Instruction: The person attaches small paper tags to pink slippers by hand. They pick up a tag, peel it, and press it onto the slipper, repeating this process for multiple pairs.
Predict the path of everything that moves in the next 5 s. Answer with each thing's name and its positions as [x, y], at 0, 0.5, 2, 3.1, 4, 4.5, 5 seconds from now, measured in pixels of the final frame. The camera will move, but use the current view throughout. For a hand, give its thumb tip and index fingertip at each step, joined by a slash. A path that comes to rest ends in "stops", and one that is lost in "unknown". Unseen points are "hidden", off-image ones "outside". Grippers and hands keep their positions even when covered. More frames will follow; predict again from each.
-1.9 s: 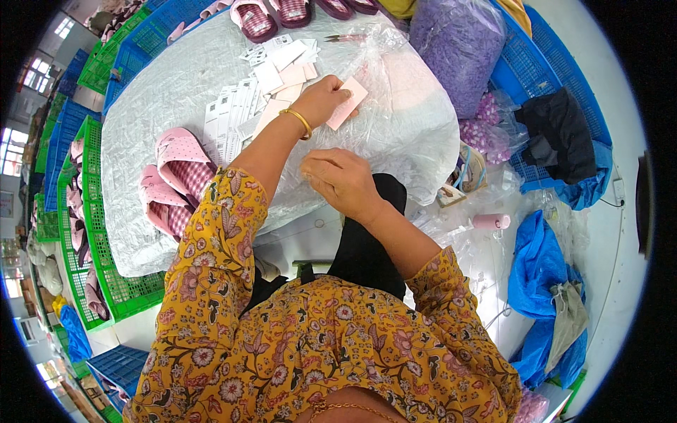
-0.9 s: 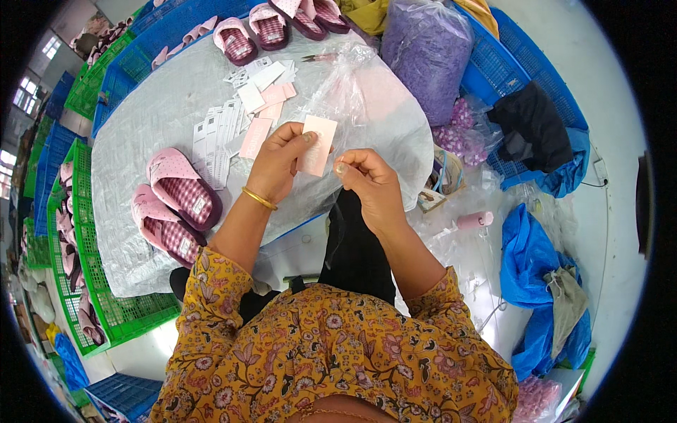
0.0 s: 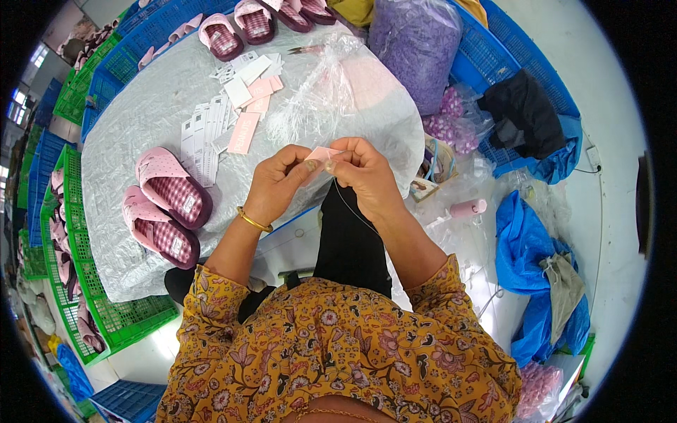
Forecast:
long white printed label: hidden hidden [207, 159] [206, 145] [234, 165] [232, 180] [250, 224]
thin white tag string: [351, 209] [349, 223] hidden hidden hidden hidden hidden
left hand: [312, 165]/[316, 162] [317, 187]/[318, 188] [201, 140]/[190, 139] [198, 112]/[192, 116] [198, 129]/[205, 135] [229, 193]/[230, 191] [246, 209]/[242, 204]
right hand: [330, 164]/[331, 149] [325, 195]/[328, 189] [317, 191]/[316, 188] [325, 193]/[325, 188] [233, 151]/[236, 144] [249, 173]/[247, 164] [251, 205]/[250, 198]

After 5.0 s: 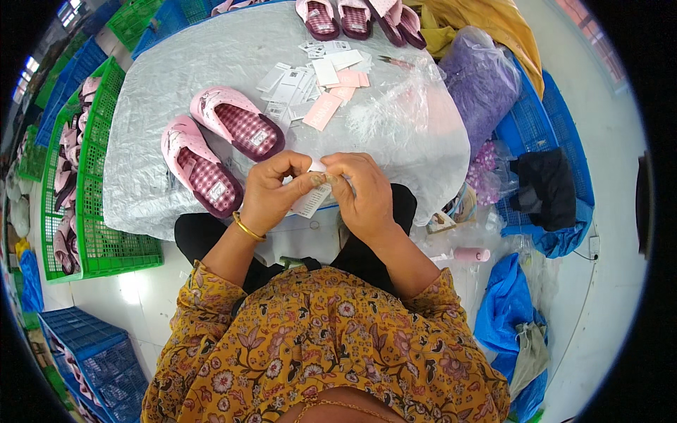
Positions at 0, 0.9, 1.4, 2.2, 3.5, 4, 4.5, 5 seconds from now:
pink paper tag: hidden hidden [336, 213] hidden hidden [337, 196] [343, 198] [339, 204]
long white printed label: [312, 195] [318, 183] [310, 188] [299, 196] [353, 193] [336, 163] [340, 166] [339, 170]
small white printed tag: hidden hidden hidden hidden [301, 87] [325, 135] [328, 139] [329, 144]
thin white tag string: hidden hidden [331, 183] [308, 201] [339, 190] hidden hidden hidden
left hand: [315, 178]/[313, 173] [315, 169]/[314, 169] [319, 176]/[315, 173] [289, 178]/[290, 180] [291, 97]/[285, 95] [304, 141]/[301, 138] [305, 147]/[302, 143] [306, 152]/[304, 148]
right hand: [329, 176]/[333, 169] [338, 177]/[345, 160] [338, 181]/[341, 165] [319, 205]/[320, 195] [347, 173]/[351, 165] [339, 143]/[347, 121] [343, 147]/[346, 131] [345, 151]/[346, 135]

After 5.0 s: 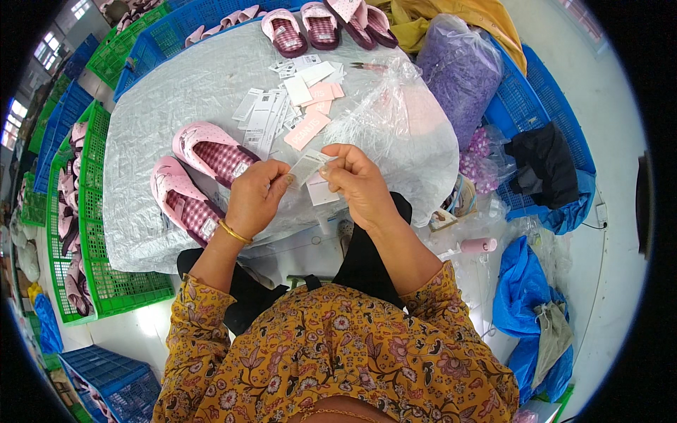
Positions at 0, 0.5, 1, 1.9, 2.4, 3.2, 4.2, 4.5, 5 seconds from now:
long white printed label: [322, 190] [325, 192] [302, 220] [247, 243] [252, 247] [252, 244] [218, 245] [222, 244] [224, 244]
small white printed tag: [308, 166] [316, 178] [297, 216] hidden hidden hidden hidden hidden hidden
thin white tag string: hidden [310, 186] [302, 200] hidden hidden hidden hidden hidden hidden
pink slipper with plaid insole: [215, 153] [215, 153] [215, 153] [220, 151] [219, 152] [221, 151] [229, 150] stops
pink slipper with plaid insole: [187, 200] [187, 200] [187, 200] [199, 209] [202, 210] [202, 210] [201, 204] stops
left hand: [287, 178]/[284, 174] [299, 192]/[298, 186] [290, 200]/[291, 198] [211, 158]/[213, 158] [210, 173]/[217, 171] [212, 166]/[213, 163] [198, 199]/[201, 186] [203, 198]/[205, 184] [203, 195]/[204, 184]
right hand: [324, 172]/[323, 155] [321, 182]/[322, 172] [311, 205]/[313, 193] [228, 168]/[232, 157] [232, 180]/[234, 164] [227, 173]/[231, 160] [215, 199]/[213, 188] [219, 195]/[216, 184] [217, 191]/[215, 180]

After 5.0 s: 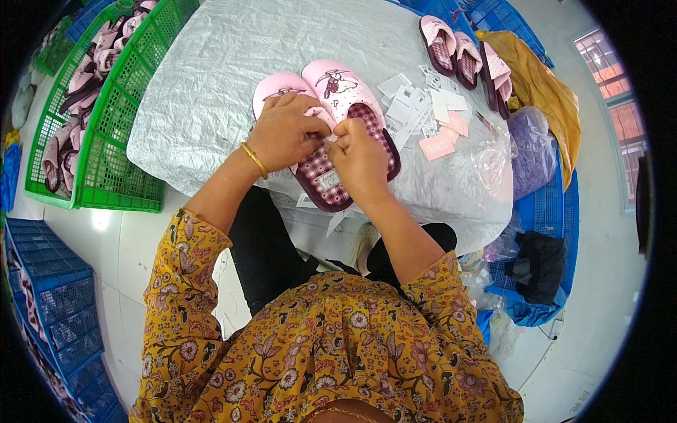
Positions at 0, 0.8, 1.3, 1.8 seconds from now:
long white printed label: [308, 202] [307, 202] [309, 204] [374, 219]
left hand: [316, 140]/[325, 130] [318, 138]/[320, 134] [309, 123]/[316, 120] [310, 118]/[312, 117]
right hand: [333, 145]/[341, 134] [330, 144]/[338, 135] [348, 218]/[363, 198] [387, 190]/[386, 181]

